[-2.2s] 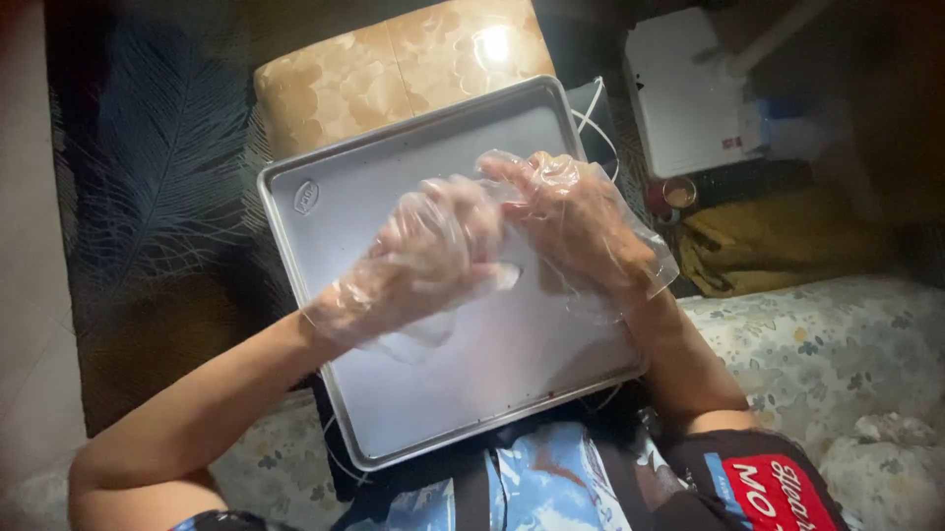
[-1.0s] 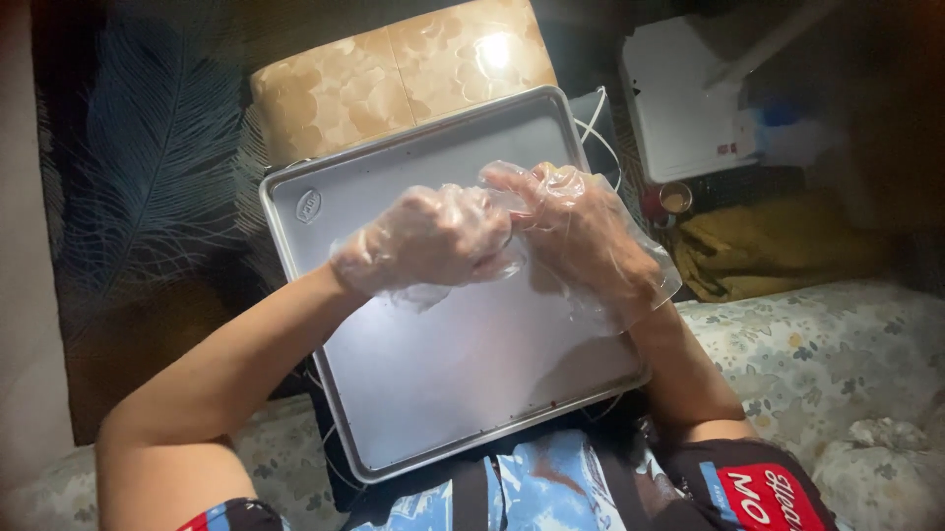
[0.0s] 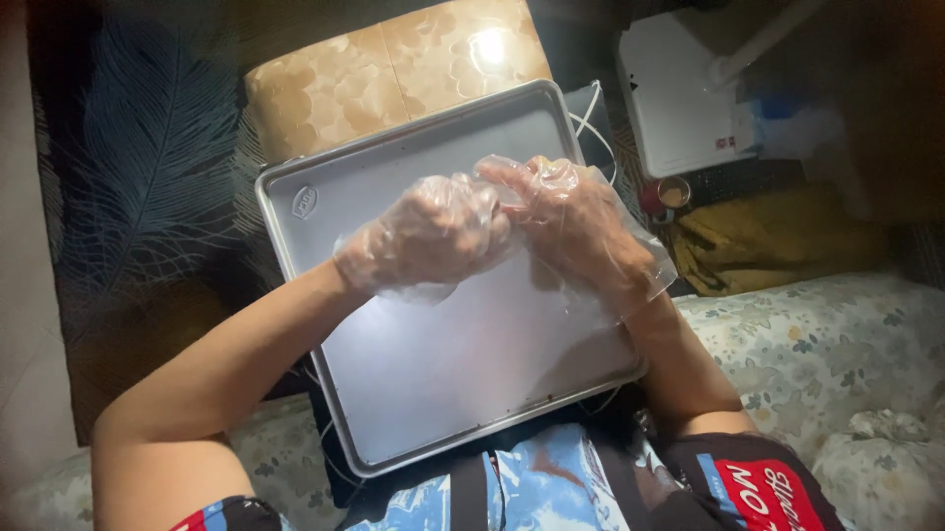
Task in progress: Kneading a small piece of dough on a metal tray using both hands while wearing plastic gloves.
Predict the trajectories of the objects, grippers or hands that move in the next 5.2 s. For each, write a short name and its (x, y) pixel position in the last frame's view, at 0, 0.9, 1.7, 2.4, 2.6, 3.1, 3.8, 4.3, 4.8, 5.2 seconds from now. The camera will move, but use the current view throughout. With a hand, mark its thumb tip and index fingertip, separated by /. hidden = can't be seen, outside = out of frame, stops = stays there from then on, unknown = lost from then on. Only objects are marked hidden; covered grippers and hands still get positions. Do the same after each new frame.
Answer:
small piece of red dough: hidden hidden hidden (466, 231) (472, 228) (486, 221) (505, 212) (474, 219) (457, 240) (459, 239)
left hand: (502, 234)/(485, 225) (496, 271)/(472, 248) (480, 247)/(477, 240) (483, 267)/(469, 258) (494, 250)/(468, 247) (493, 277)/(468, 248) (512, 215)/(475, 215) (471, 240)/(483, 226) (497, 253)/(463, 246) (504, 290)/(501, 257)
right hand: (507, 204)/(484, 173) (504, 206)/(486, 168) (496, 210)/(482, 167) (500, 205)/(481, 170) (501, 208)/(491, 176) (500, 203)/(485, 170) (502, 205)/(494, 177) (509, 178)/(500, 175) (502, 192)/(493, 180) (504, 193)/(494, 181)

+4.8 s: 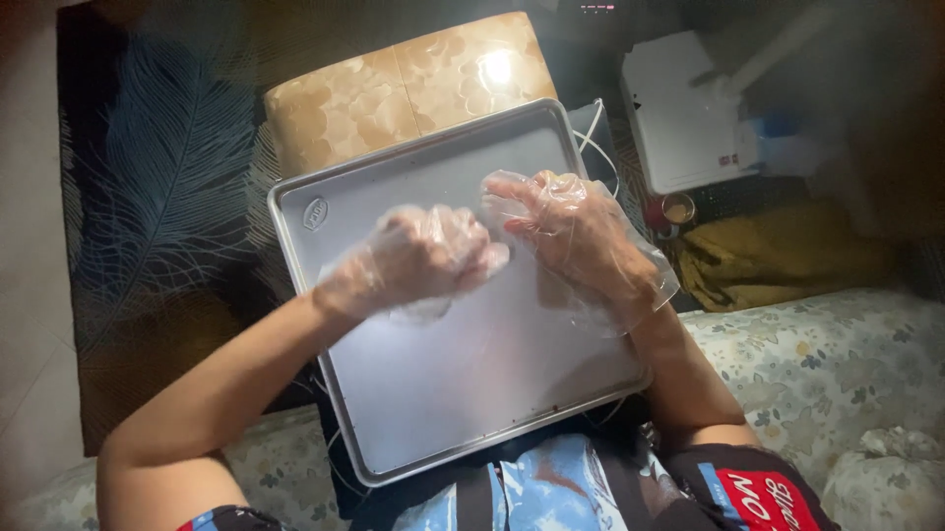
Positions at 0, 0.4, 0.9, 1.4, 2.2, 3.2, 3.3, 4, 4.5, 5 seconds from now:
small piece of red dough: (461, 254) (462, 253) hidden hidden (458, 263) (444, 234) (449, 236) (482, 249) hidden hidden
left hand: (499, 267)/(467, 260) (506, 303)/(503, 271) (520, 252)/(493, 243) (482, 268)/(484, 250) (491, 303)/(480, 249) (493, 257)/(466, 236) (489, 253)/(463, 234) (493, 240)/(470, 245) (470, 245)/(471, 224) (501, 245)/(491, 231)
right hand: (504, 208)/(496, 196) (507, 209)/(497, 198) (505, 227)/(489, 182) (499, 227)/(479, 189) (499, 219)/(498, 207) (495, 232)/(482, 189) (493, 233)/(477, 193) (503, 225)/(483, 186) (510, 220)/(491, 186) (513, 222)/(495, 185)

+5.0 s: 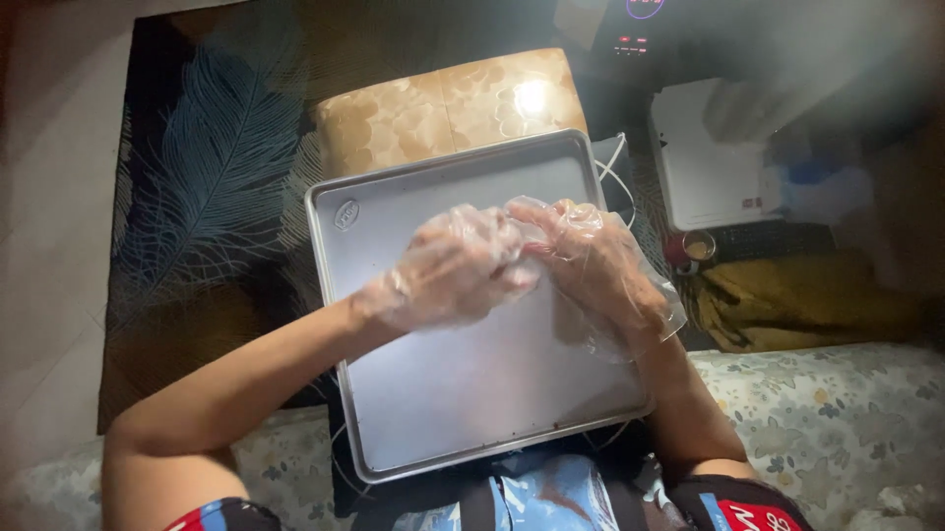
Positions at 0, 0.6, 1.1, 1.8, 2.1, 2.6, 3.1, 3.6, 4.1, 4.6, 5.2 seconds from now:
small piece of red dough: hidden hidden hidden (516, 275) (473, 253) (490, 265) (494, 262) (498, 258) (496, 263) (494, 267) (493, 276)
left hand: (518, 259)/(509, 246) (520, 239)/(509, 232) (501, 296)/(499, 284) (535, 279)/(509, 237) (481, 275)/(499, 260) (511, 270)/(487, 268) (514, 279)/(492, 278) (526, 257)/(500, 267) (506, 280)/(496, 256) (520, 299)/(484, 254) (508, 259)/(494, 248)
right hand: (531, 239)/(517, 203) (533, 232)/(518, 205) (522, 232)/(515, 222) (525, 251)/(514, 219) (536, 247)/(528, 230) (525, 247)/(511, 210) (525, 245)/(512, 210) (528, 246)/(516, 207) (526, 252)/(512, 212) stops

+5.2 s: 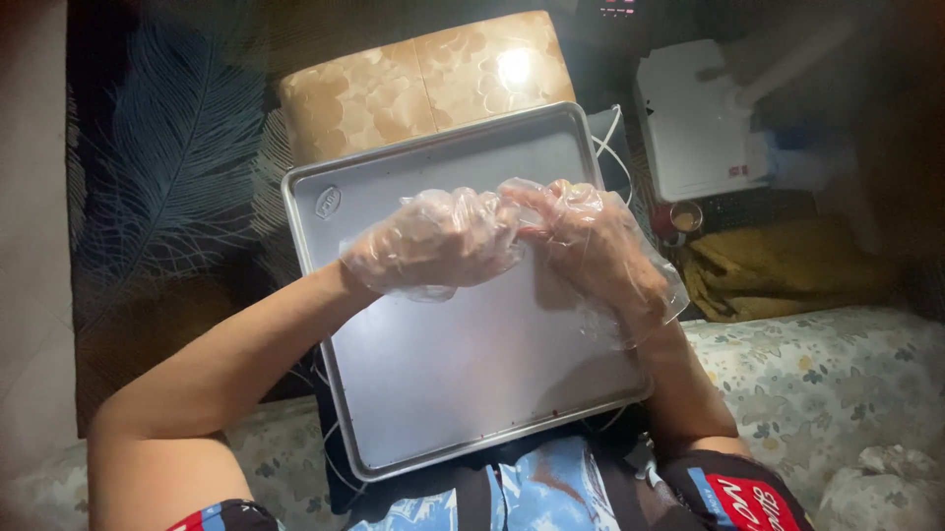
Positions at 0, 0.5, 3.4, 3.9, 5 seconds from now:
small piece of red dough: (487, 259) (485, 267) hidden hidden (461, 287)
left hand: (504, 242)/(488, 230) (515, 281)/(478, 259) (354, 199)/(368, 172) (383, 187)/(378, 166) (398, 189)/(371, 154)
right hand: (521, 223)/(509, 194) (524, 228)/(512, 202) (436, 337)/(467, 342) (481, 273)/(445, 255) (457, 317)/(457, 299)

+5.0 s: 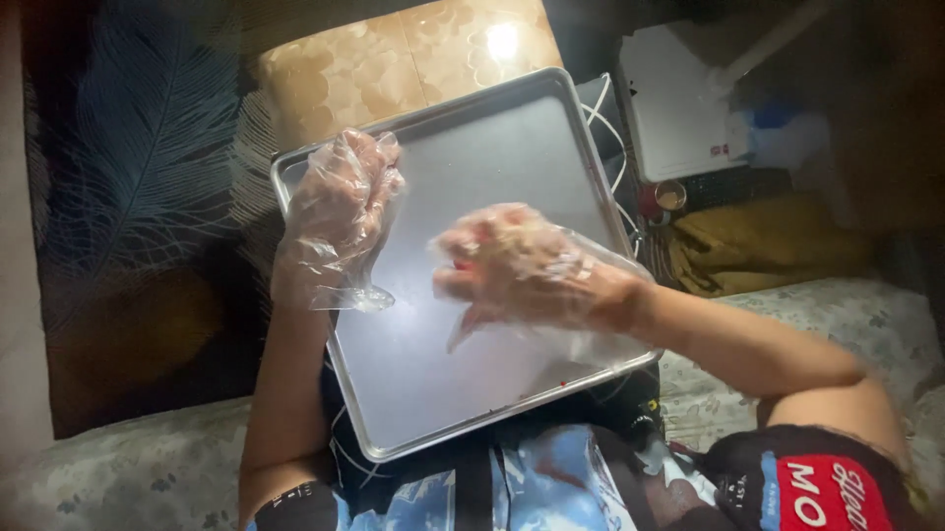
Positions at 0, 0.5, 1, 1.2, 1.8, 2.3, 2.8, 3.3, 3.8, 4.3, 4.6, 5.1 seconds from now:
small piece of red dough: (464, 264) hidden hidden hidden hidden hidden hidden hidden hidden (485, 221) (478, 217) (465, 210)
left hand: (395, 166)/(366, 130) (392, 178)/(382, 171) (403, 172)/(393, 167) (399, 175)/(392, 171) (398, 178)/(386, 172) (405, 176)/(394, 171) (401, 178)/(391, 169) (397, 177)/(389, 172) (400, 178)/(392, 164) stops
right hand: (460, 294)/(459, 276) (428, 261)/(435, 260) (453, 275)/(468, 248) (432, 239)/(452, 220) (474, 282)/(498, 268) (450, 223)/(476, 214) (445, 279)/(469, 276) (434, 274)/(476, 247) (419, 299)/(447, 266) (478, 276)/(491, 239) (426, 260)/(437, 225) (455, 282)/(449, 228)

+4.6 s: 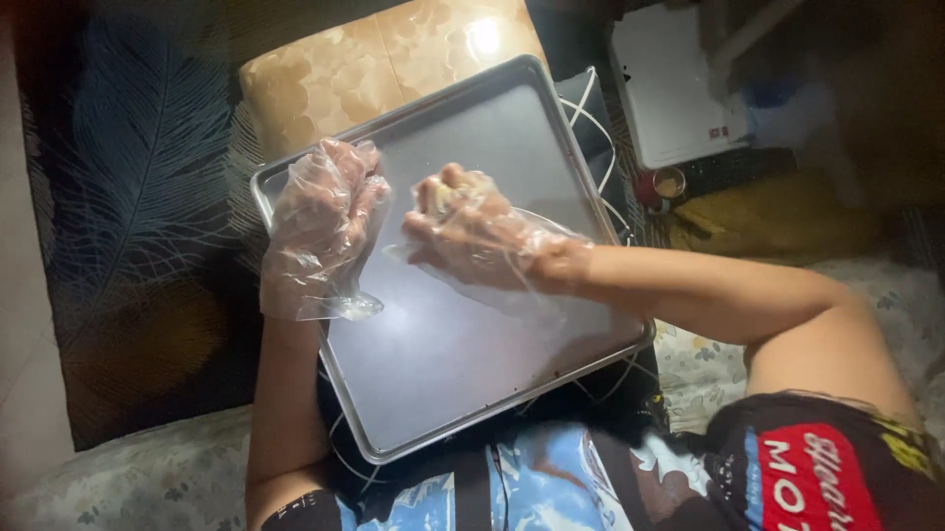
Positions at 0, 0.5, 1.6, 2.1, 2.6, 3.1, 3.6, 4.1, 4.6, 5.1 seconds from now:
small piece of red dough: (451, 223) (435, 218) (456, 269) (447, 256) (438, 244) hidden hidden hidden (484, 240) (459, 228)
left hand: (380, 185)/(374, 170) (381, 180)/(369, 172) (376, 188)/(369, 175) (378, 183)/(375, 173) (377, 187)/(372, 175) (382, 177)/(375, 167) (375, 185)/(364, 176) (375, 179)/(368, 170) (378, 186)/(372, 158) (279, 185)/(239, 158)
right hand: (407, 266)/(416, 230) (428, 291)/(421, 236) (439, 302)/(425, 243) (403, 259)/(435, 260) (422, 325)/(415, 265) (399, 258)/(412, 241) (480, 284)/(458, 244) (415, 247)/(434, 225) (464, 272)/(472, 237) (431, 246)/(454, 221)

